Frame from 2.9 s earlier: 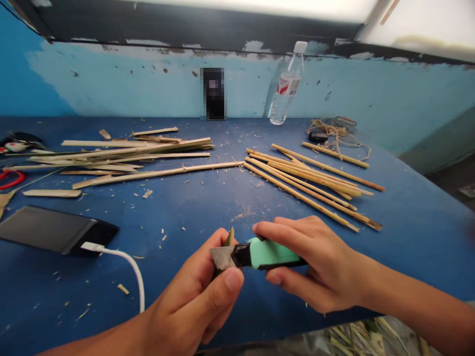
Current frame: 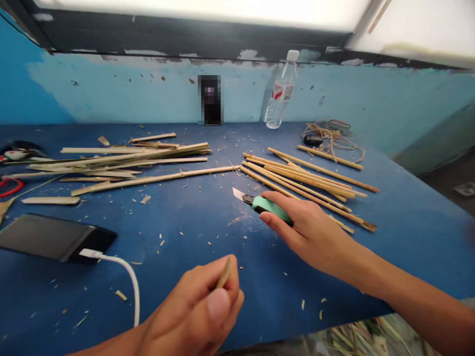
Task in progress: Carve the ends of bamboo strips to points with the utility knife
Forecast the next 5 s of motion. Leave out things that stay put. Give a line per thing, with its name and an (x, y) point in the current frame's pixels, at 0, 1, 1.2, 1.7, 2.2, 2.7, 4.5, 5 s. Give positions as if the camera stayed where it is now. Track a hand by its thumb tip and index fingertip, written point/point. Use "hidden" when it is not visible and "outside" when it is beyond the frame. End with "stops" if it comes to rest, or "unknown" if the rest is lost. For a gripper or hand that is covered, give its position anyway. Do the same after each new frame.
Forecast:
green and black utility knife: (271, 208) (274, 224) (268, 247) (258, 260) (254, 263) (254, 270) (257, 262) (258, 247)
flat bamboo strip with pointed tip: (220, 282) (198, 320) (195, 330) (205, 294) (206, 291) (205, 293) (209, 283) (206, 270)
left hand: (228, 279)/(223, 319) (219, 235)/(236, 264) (222, 244)/(232, 273) (249, 282)/(216, 301) (242, 269)/(218, 294) (243, 273)/(210, 306) (234, 268)/(232, 292) (235, 248)/(229, 270)
right hand: (264, 214)/(258, 199) (273, 239)/(259, 210) (268, 266)/(252, 228) (256, 282)/(241, 237) (254, 286)/(240, 242) (255, 299)/(239, 247) (254, 287)/(240, 245) (249, 266)/(236, 236)

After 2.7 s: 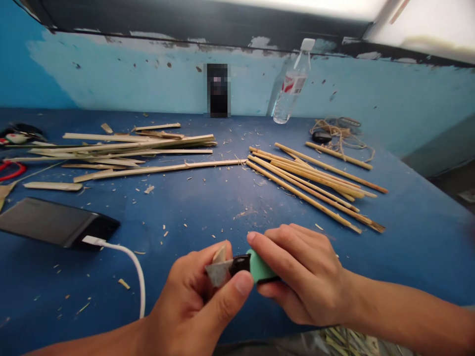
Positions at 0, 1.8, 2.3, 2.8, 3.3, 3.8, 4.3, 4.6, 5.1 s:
green and black utility knife: (263, 266) (266, 257) (266, 242) (267, 244) (266, 203) (264, 214) (266, 217) (265, 217) (269, 215)
flat bamboo strip with pointed tip: (212, 287) (216, 276) (213, 264) (207, 291) (199, 327) (196, 330) (198, 336) (199, 336) (184, 339)
left hand: (253, 268)/(216, 299) (242, 263)/(238, 287) (244, 242)/(236, 265) unknown
right hand: (265, 296)/(247, 241) (263, 283)/(249, 239) (257, 261)/(244, 230) (257, 264)/(244, 231) (257, 210)/(253, 195) (254, 222)/(248, 207) (255, 226)/(248, 210) (255, 225)/(248, 209) (255, 227)/(249, 205)

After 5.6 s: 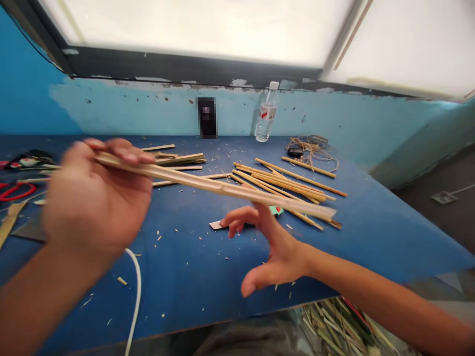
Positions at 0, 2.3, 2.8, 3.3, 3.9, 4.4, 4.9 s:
flat bamboo strip with pointed tip: hidden (214, 131) (235, 141) (233, 132) (231, 131) (237, 114) (191, 168)

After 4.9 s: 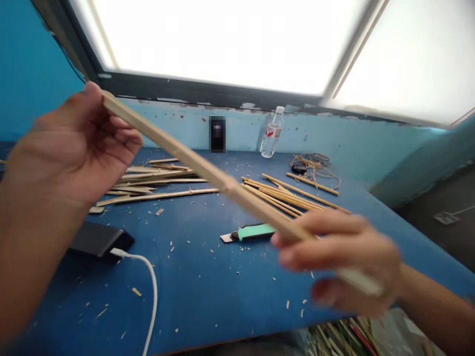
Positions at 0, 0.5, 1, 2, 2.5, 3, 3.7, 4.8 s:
green and black utility knife: (254, 231) (250, 233) (259, 226) (246, 255) (246, 254) (246, 258) (245, 256) (249, 235)
flat bamboo strip with pointed tip: (226, 185) (133, 281) (214, 247) (204, 268) (200, 268) (202, 271) (200, 267) (158, 294)
right hand: (313, 288)/(285, 263) (254, 251)/(242, 232) (259, 238)/(249, 219) (250, 269)/(238, 242) (246, 272)/(235, 240) (248, 273)/(236, 242) (244, 275)/(232, 240) (248, 241)/(239, 226)

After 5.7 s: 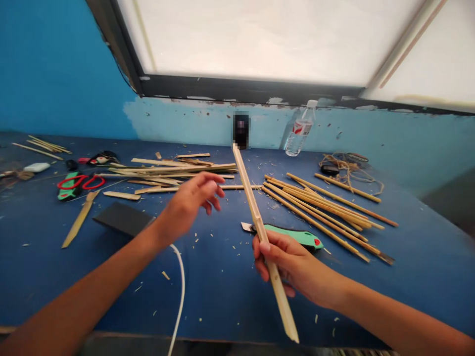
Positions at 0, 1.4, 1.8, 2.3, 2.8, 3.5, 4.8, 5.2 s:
green and black utility knife: (285, 235) (285, 235) (285, 235) (285, 235) (285, 235) (285, 235) (288, 244) (280, 257)
flat bamboo strip with pointed tip: (260, 229) (280, 218) (292, 222) (295, 222) (294, 219) (249, 200) (214, 206) (213, 215)
left hand: (216, 181)/(224, 181) (229, 222)/(223, 210) (227, 225)/(229, 216) (233, 227)/(232, 217) (230, 219)/(232, 214) (190, 155)/(203, 158) (242, 243)/(238, 253) (245, 251)/(240, 254)

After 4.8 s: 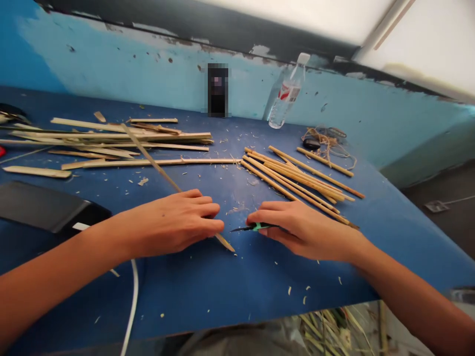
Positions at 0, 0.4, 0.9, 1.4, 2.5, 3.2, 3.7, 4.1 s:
green and black utility knife: (264, 226) (255, 239) (252, 222) (257, 222) stops
flat bamboo strip with pointed tip: (175, 187) (176, 197) (178, 200) stops
right hand: (262, 232)/(248, 228) (249, 254)/(248, 236) (235, 239)/(239, 236) (234, 246)/(241, 241) (232, 246)/(239, 242) (231, 244)/(237, 239) (233, 245)/(240, 243) (233, 247)/(245, 240)

